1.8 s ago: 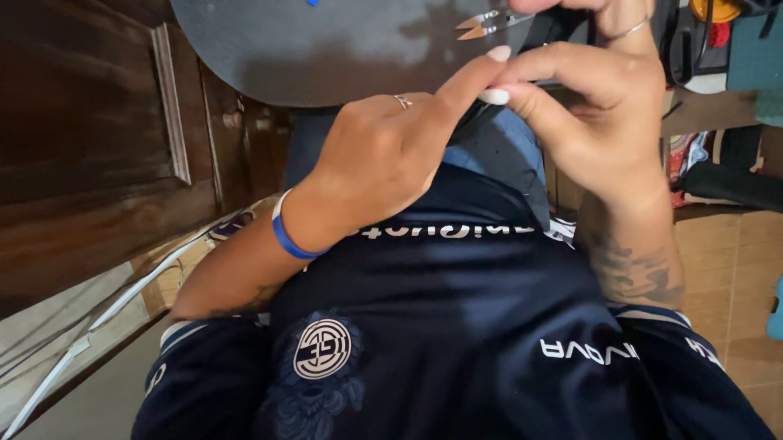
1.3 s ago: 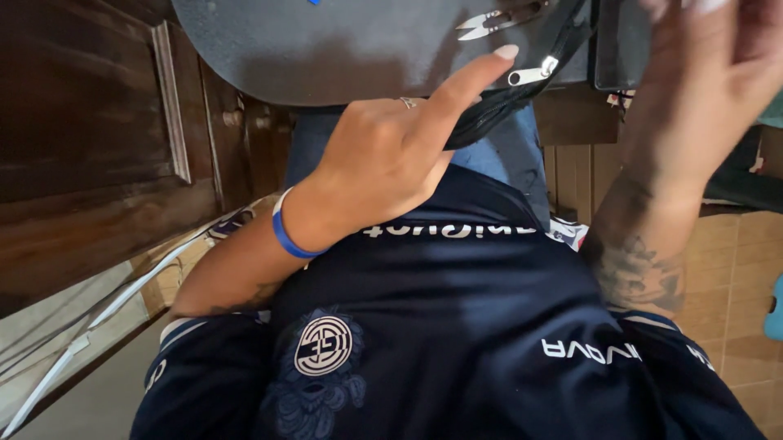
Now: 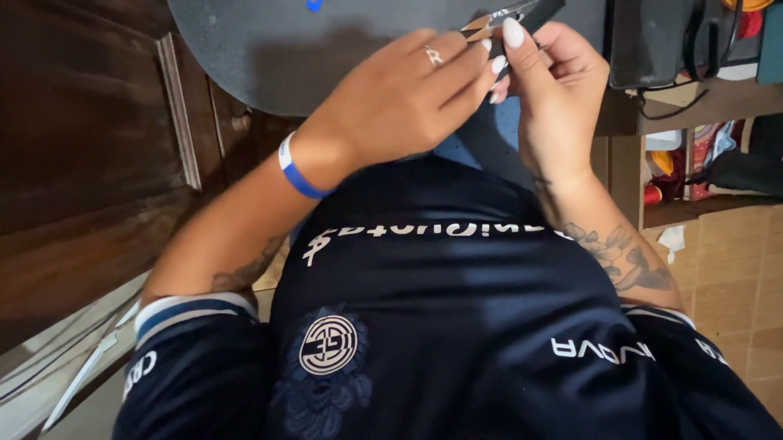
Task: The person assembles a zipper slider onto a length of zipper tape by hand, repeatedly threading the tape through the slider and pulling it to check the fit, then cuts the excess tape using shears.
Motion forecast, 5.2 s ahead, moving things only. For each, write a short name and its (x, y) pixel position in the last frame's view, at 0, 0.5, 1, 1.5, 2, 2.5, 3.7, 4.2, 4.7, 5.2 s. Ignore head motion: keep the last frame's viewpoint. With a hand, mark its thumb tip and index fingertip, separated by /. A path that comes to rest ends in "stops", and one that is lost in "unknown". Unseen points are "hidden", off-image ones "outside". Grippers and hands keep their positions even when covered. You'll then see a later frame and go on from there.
black fabric zipper pouch: (504, 43) (480, 81) (474, 70) (517, 54) (568, 55) (561, 41) (494, 36) outside outside outside
silver zipper slider: (499, 71) (472, 75) (448, 56) (504, 53) (475, 50) (439, 46) outside hidden hidden hidden
left hand: (482, 75)/(478, 68) (451, 89)/(453, 80) (459, 93)/(447, 43) (484, 81)/(497, 35) (535, 59)/(513, 66) (387, 75)/(417, 40) outside unknown
right hand: (509, 33)/(508, 64) outside/(547, 22) (570, 1)/(561, 19) (494, 75)/(523, 5) (532, 65)/(586, 37) (717, 9)/(766, 1) outside outside (579, 22)/outside (652, 72)/(685, 11)

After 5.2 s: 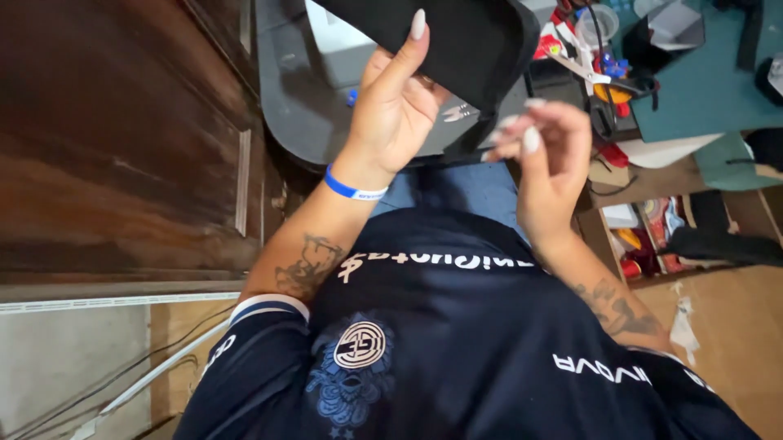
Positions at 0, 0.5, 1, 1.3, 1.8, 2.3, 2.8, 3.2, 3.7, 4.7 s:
black fabric zipper pouch: (447, 37) (408, 12) (473, 35) (441, 14) (459, 73) (437, 45) (442, 81) (423, 74) (446, 80) (480, 76)
silver zipper slider: hidden hidden hidden (401, 60) (486, 35) (478, 27) (475, 43) (472, 57) (493, 63) (533, 74)
left hand: (419, 28)/(439, 1) (447, 26)/outside (415, 43)/outside (457, 40)/(454, 17) (441, 85)/(461, 27) (415, 23)/outside (361, 26)/outside (362, 17)/(349, 9) (421, 53)/(406, 43) (383, 73)/(362, 63)
right hand: (531, 134)/(537, 108) (546, 123)/(576, 100) (579, 32)/(611, 28) (482, 96)/(533, 46) outside/(525, 17) outside/(511, 22) (466, 38)/(499, 56) (467, 64)/(485, 66) (465, 63)/(501, 88) (606, 61)/(625, 78)

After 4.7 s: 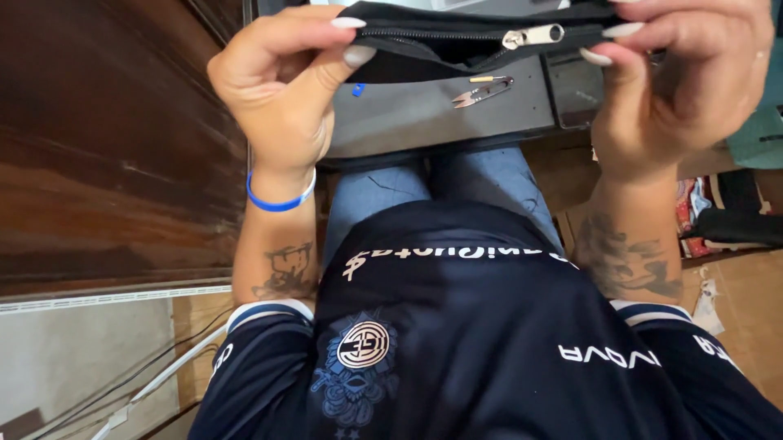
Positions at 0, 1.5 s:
black fabric zipper pouch: (471, 43) (518, 60)
silver zipper slider: (530, 37) (510, 64)
left hand: (367, 45)/(342, 34) (401, 93)/(415, 93)
right hand: (612, 18)/(634, 37) (632, 55)/(676, 49)

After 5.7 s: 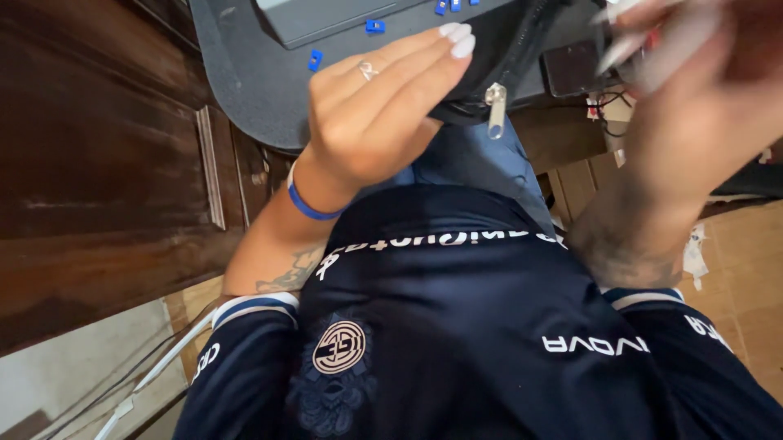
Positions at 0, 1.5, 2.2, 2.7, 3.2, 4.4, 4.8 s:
black fabric zipper pouch: (489, 61) (476, 70) (455, 104) (418, 112) (463, 121) (455, 129) (465, 122)
silver zipper slider: (495, 106) (532, 76) (481, 89) (466, 110) (479, 88) (453, 99) outside
left hand: (403, 78)/(460, 59) (459, 91)/(462, 83) (442, 124)/(437, 125) (438, 149)/(426, 169) (446, 144)/(431, 155) (423, 133)/(435, 78) (445, 132)/(443, 117)

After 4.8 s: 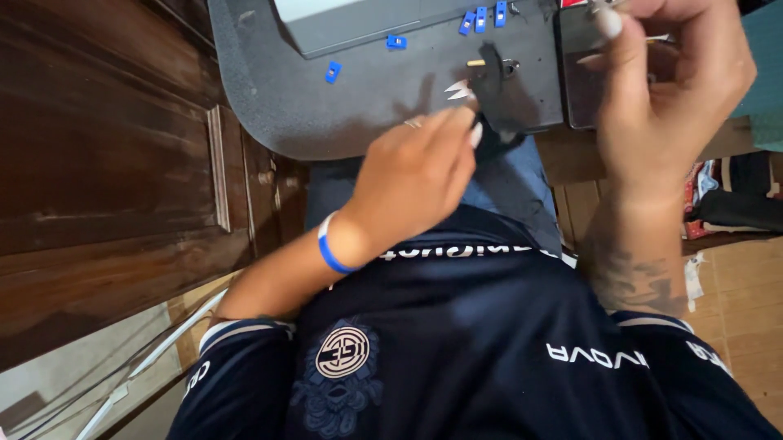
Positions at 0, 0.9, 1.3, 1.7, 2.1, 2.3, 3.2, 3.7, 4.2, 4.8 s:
black fabric zipper pouch: (492, 128) (455, 161) (458, 208) (477, 223) (473, 173) (459, 161) (476, 152) (472, 194) (467, 201) (471, 208)
silver zipper slider: (599, 7) hidden hidden hidden hidden hidden hidden (638, 78) (555, 85) (544, 109)
left hand: (470, 138)/(469, 122) (456, 145)/(475, 101) (474, 138)/(485, 110) (468, 234)/(488, 207) (444, 179)/(461, 155) (423, 171)/(442, 150) (498, 124)/(501, 126) (507, 141)/(508, 131) (500, 138)/(506, 126) (510, 143)/(518, 143)
right hand: (611, 12)/(621, 23) (472, 139)/(496, 103) (471, 136)/(474, 121) (523, 232)/(527, 206) (486, 168)/(513, 133) (502, 141)/(505, 126) (630, 128)/(595, 50) (594, 81)/(580, 61) (576, 90)/(558, 62) (546, 104)/(569, 93)

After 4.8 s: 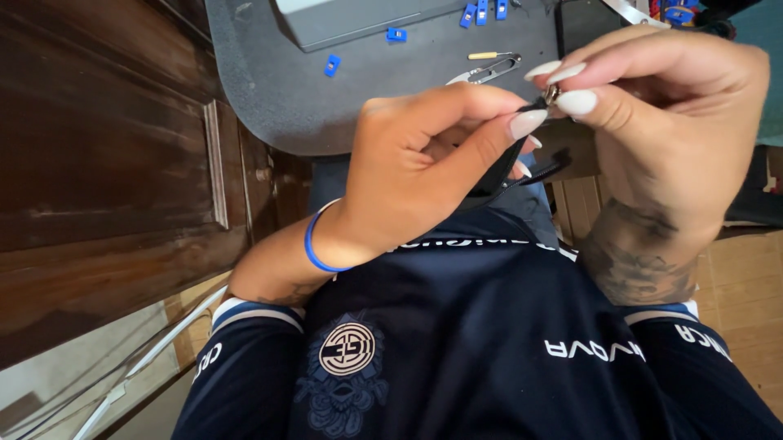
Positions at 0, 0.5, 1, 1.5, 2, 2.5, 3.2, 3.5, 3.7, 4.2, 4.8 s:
black fabric zipper pouch: (480, 196) (475, 201) (466, 200) (469, 195) (451, 199) (463, 194) (480, 196) (481, 201) (482, 201) (482, 216) (480, 221)
silver zipper slider: (552, 95) (543, 108) (540, 105) (529, 104) (519, 106) (508, 76) (537, 86) (542, 85) (542, 72) (542, 118) (548, 120)
left hand: (520, 127)/(528, 127) (521, 129)/(532, 131) (512, 107)/(529, 100) (508, 101)/(516, 90) (496, 77)/(513, 75) (491, 39)/(507, 39) (515, 54)/(516, 52) (523, 54)/(521, 53) (526, 52)/(520, 57) (540, 78)/(545, 83) (547, 82)/(553, 84)
right hand: (555, 90)/(578, 78) (558, 86)/(567, 90) (569, 105)/(561, 107) (536, 107)/(527, 125) (476, 201)/(505, 190) (581, 141)/(645, 112) (590, 85)/(575, 80) (577, 82)/(570, 79) (568, 74)/(589, 70) (559, 106)/(591, 97) (570, 124)/(590, 103)

